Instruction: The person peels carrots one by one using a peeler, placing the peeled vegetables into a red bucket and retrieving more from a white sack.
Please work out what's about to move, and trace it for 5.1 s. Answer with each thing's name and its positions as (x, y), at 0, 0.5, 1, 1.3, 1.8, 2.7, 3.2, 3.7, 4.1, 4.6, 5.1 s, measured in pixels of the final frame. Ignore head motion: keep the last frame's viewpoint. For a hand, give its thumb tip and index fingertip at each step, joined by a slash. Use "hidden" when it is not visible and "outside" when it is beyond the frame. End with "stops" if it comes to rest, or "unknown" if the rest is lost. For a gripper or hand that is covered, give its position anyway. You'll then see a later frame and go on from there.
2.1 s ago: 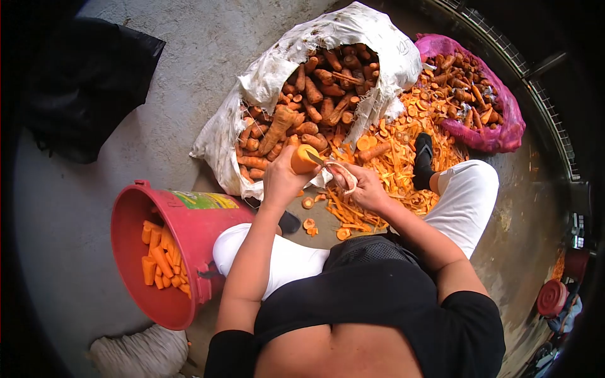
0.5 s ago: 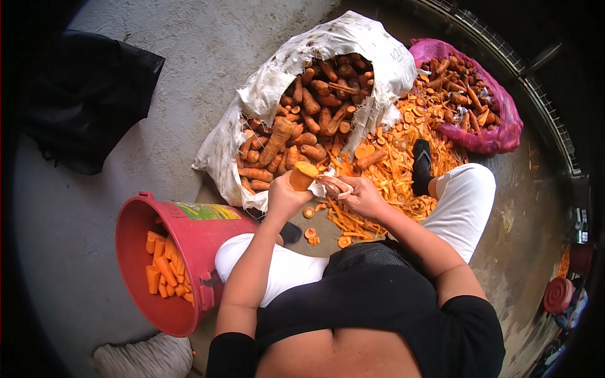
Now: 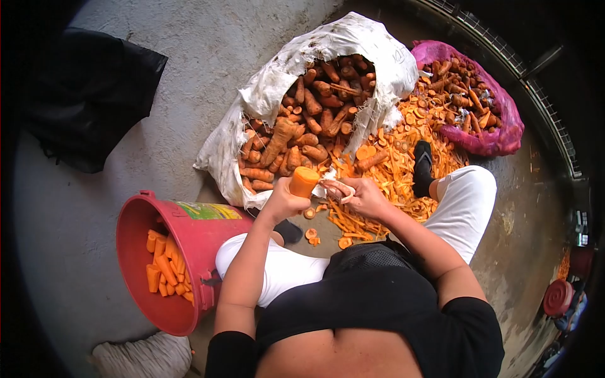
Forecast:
thick peeled carrot: (302, 183) (296, 192) (294, 208) (277, 182) (109, 260) (169, 247) hidden hidden hidden hidden hidden
tapered carrot: (372, 160) (372, 160) (372, 160) (372, 160) (372, 160) (372, 160) (372, 160) (365, 160) (370, 169) (329, 162) (315, 159)
pink-handled knife: (328, 184) (326, 181) (387, 172) (376, 182) (368, 193) (377, 182) (379, 161) (363, 157) (375, 152) (350, 125) (374, 118)
Y-shaped vegetable peeler: (339, 191) (338, 188) (385, 172) (377, 184) (374, 193) (380, 182) (379, 165) (360, 163) (374, 156) (350, 131) (371, 126)
left hand: (309, 203)/(308, 195) (293, 214)/(299, 207) (289, 239)/(298, 228) (288, 180)/(290, 179) (107, 254)/(114, 246) (180, 250)/(172, 245) (185, 282)/(172, 278) (259, 138)/(262, 144) (269, 138)/(280, 136) (327, 135)/(350, 145) (305, 147)/(321, 150)
right hand: (330, 194)/(333, 190) (328, 191)/(328, 186) (380, 171)/(389, 185) (372, 183)/(384, 190) (371, 194)/(384, 196) (372, 181)/(380, 183) (380, 168)/(385, 169) (372, 167)/(372, 159) (370, 163)/(370, 154) (350, 155)/(344, 145) (369, 127)/(362, 122)

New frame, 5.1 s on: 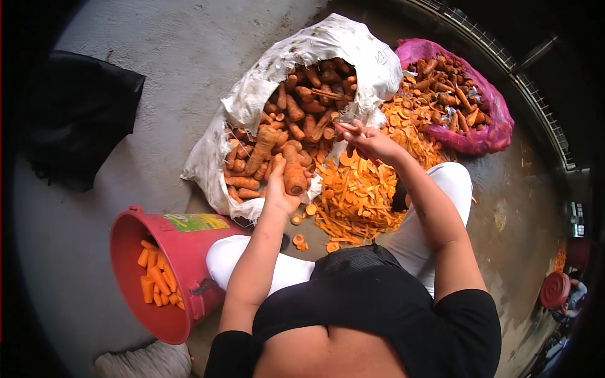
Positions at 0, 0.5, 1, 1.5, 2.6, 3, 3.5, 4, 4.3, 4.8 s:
tapered carrot: (293, 170) (291, 161) (299, 162) (305, 175) (310, 181) (315, 186) (313, 194) (316, 196) (321, 204) (303, 183)
pink-handled knife: (348, 129) (364, 178) stops
Y-shaped vegetable peeler: (348, 135) (347, 156) (349, 118) (329, 167) (322, 181) (318, 190) (318, 197) (321, 199) (328, 167) (321, 167)
left hand: (282, 159)/(299, 161) (280, 148)/(299, 145) (288, 154)/(302, 146) (295, 160)/(313, 161) (302, 167)/(314, 165) (306, 169)/(317, 172) (307, 172)/(321, 172) (309, 177)/(326, 182) (314, 186)/(331, 190) (294, 169)/(310, 169)
right hand: (345, 137)/(340, 131) (354, 159)/(358, 154) (363, 119)/(358, 123) (325, 143)/(337, 153) (318, 154)/(332, 162) (315, 164)/(332, 169) (314, 170)/(325, 172) (316, 168)/(328, 172) (333, 140)/(341, 149) (322, 140)/(331, 148)

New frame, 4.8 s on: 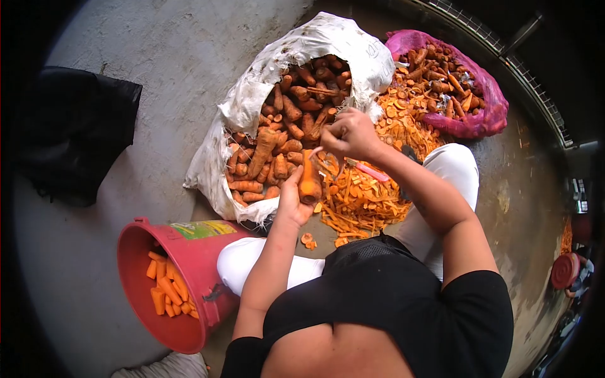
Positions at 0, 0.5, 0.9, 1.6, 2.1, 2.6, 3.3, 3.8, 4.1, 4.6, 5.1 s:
tapered carrot: (309, 178) (318, 186) (324, 189) (318, 185) (327, 189) (314, 183) (320, 181) (315, 184) (316, 187) (311, 175) (314, 187)
Y-shaped vegetable peeler: (325, 160) (323, 188) (341, 141) (322, 187) (344, 136) (319, 183) (343, 126) (322, 185) (323, 181) (325, 136) (322, 186)
left hand: (299, 165)/(314, 164) (306, 169)/(321, 166) (312, 178)/(329, 181) (308, 169)/(321, 169) (315, 177)/(334, 177) (303, 168)/(314, 167) (308, 173)/(329, 172) (305, 171)/(319, 169) (305, 173)/(321, 173) (298, 166)/(319, 165) (304, 164)/(319, 164)
right hand: (324, 133)/(333, 140) (318, 162)/(333, 165) (337, 119)/(353, 128) (318, 159)/(331, 164) (346, 116)/(360, 125) (316, 153)/(329, 159) (351, 108)/(360, 119) (319, 156)/(333, 163) (319, 153)/(334, 161) (329, 117)/(335, 130) (319, 153)/(333, 161)

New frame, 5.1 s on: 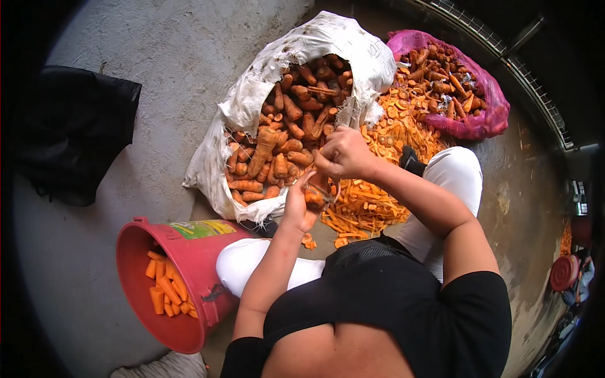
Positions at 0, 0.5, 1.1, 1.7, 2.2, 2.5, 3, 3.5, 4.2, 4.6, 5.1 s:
Y-shaped vegetable peeler: (322, 187) (327, 146) (322, 166) (319, 182) (342, 129) (326, 147) (320, 179) (325, 162) (345, 123) (320, 192) (346, 116)
left hand: (305, 165)/(320, 165) (302, 169)/(321, 168) (309, 175)/(327, 179) (301, 166)/(315, 167) (308, 176)/(326, 180) (300, 167)/(318, 165) (303, 169)/(320, 170) (302, 169)/(317, 167) (306, 171)/(325, 173) (303, 169)/(319, 171) (304, 173)/(325, 175)
right hand: (320, 154)/(334, 162) (332, 121)/(338, 133) (327, 138)/(336, 149) (315, 151)/(328, 158) (347, 105)/(359, 119) (327, 121)/(333, 133) (318, 150)/(331, 159) (323, 135)/(331, 144) (349, 102)/(362, 117) (317, 162)/(331, 166) (354, 99)/(363, 112)

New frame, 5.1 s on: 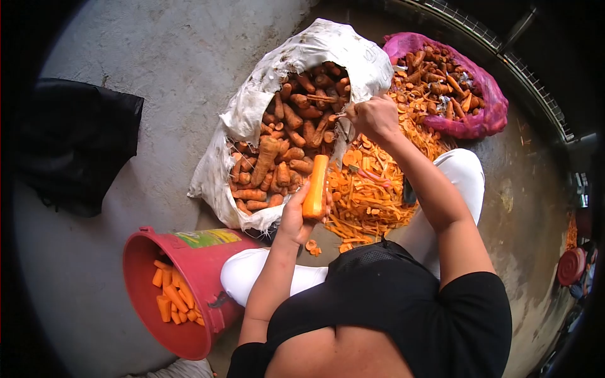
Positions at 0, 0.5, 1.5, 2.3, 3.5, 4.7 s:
tapered carrot: (316, 188) (314, 192) (316, 194) (315, 196) (315, 191) (314, 172)
Y-shaped vegetable peeler: (343, 123) (320, 198) (320, 200) (320, 200) (332, 147) (361, 177)
left hand: (304, 181)/(324, 182) (304, 177)/(317, 176) (305, 181)/(318, 180) (304, 180)/(320, 178) (305, 184)/(327, 183) (323, 176)/(312, 164)
right hand: (350, 106)/(360, 118) (315, 171)/(329, 175) (315, 174)/(331, 176) (315, 172)/(330, 176) (331, 132)/(348, 142) (365, 172)/(374, 174)

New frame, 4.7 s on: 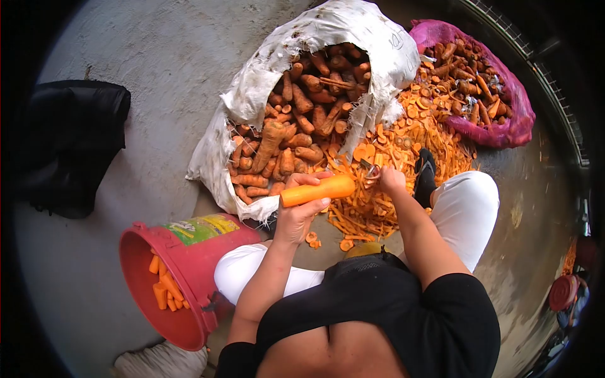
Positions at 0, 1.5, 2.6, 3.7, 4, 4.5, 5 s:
tapered carrot: (318, 192) (298, 211) (273, 216) (279, 204) (276, 202) (275, 203) (280, 208)
pink-handled knife: (372, 169) (341, 201) (328, 206) (312, 210) (315, 209) (311, 209) (310, 207)
Y-shaped vegetable peeler: (372, 176) (346, 184) (339, 202) (332, 228) (332, 225) stops
left hand: (327, 199)/(316, 182) (293, 212)/(305, 188) (283, 225)/(265, 206) (279, 215)/(265, 200) (271, 214)/(263, 204) (267, 214)/(262, 205) (272, 220)/(266, 208)
right hand: (377, 172)/(386, 174) (339, 179)/(328, 182) (325, 217)/(319, 203) (313, 225)/(322, 222) (318, 223)/(322, 221) (313, 224)/(320, 223) (314, 227)/(325, 225)

